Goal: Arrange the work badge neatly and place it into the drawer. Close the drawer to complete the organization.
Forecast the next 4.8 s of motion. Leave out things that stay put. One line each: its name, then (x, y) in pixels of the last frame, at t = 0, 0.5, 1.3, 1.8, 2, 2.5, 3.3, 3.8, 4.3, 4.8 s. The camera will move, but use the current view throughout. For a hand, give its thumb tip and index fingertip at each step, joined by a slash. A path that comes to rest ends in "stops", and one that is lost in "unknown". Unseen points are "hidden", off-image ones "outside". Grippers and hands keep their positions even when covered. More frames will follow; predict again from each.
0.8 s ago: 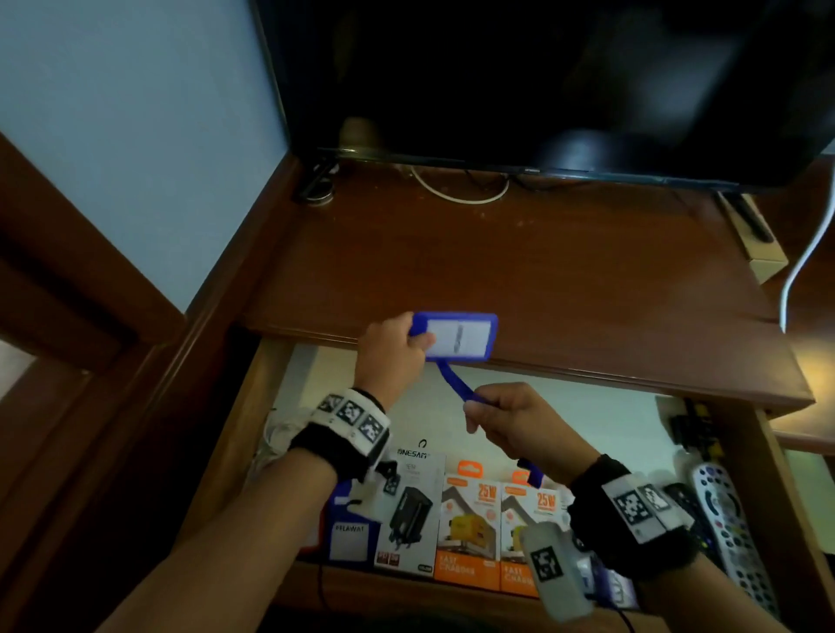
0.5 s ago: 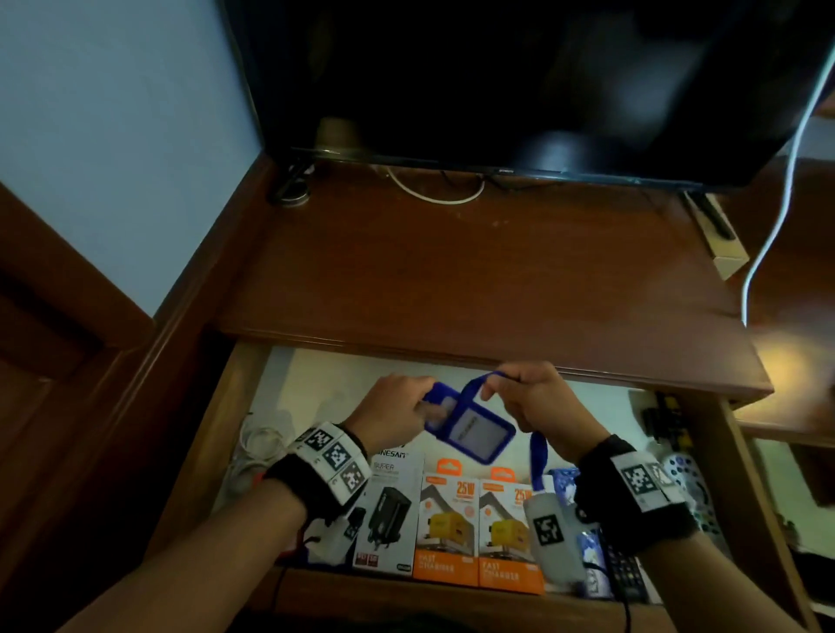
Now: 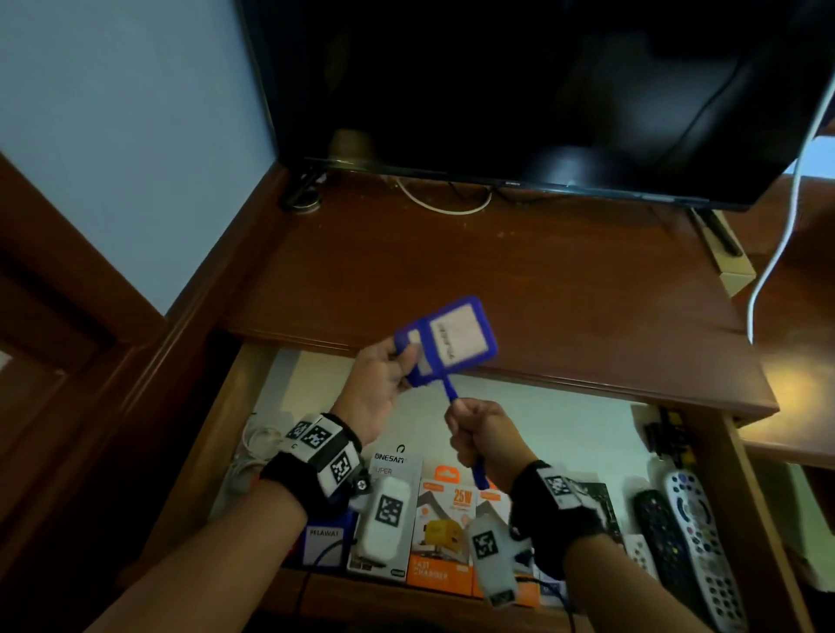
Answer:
blue work badge with lanyard: (447, 341) (378, 351) (460, 429) (409, 428) (342, 470) (269, 523) (272, 520) (272, 520) hidden hidden
wooden drawer: (472, 467) (472, 467) (472, 467) (472, 467) (472, 467) (472, 467) (457, 471) (461, 432) (475, 404) (474, 406)
left hand: (416, 348)/(429, 336) (354, 358)/(359, 356) (423, 410)/(438, 403) (378, 432)/(392, 425) (318, 450)/(324, 452) (275, 493)/(272, 495) (363, 630)/(385, 579) (373, 551)/(393, 510) (400, 406)/(418, 318) (413, 378)/(424, 306)
right hand: (452, 402)/(459, 429) (402, 431)/(414, 462) (439, 450)/(453, 449) (459, 483)/(481, 507) (518, 497)/(545, 523) (527, 577)/(541, 607) (456, 574)/(460, 597) (455, 503)/(460, 519) (455, 414)/(473, 335) (462, 388)/(472, 315)

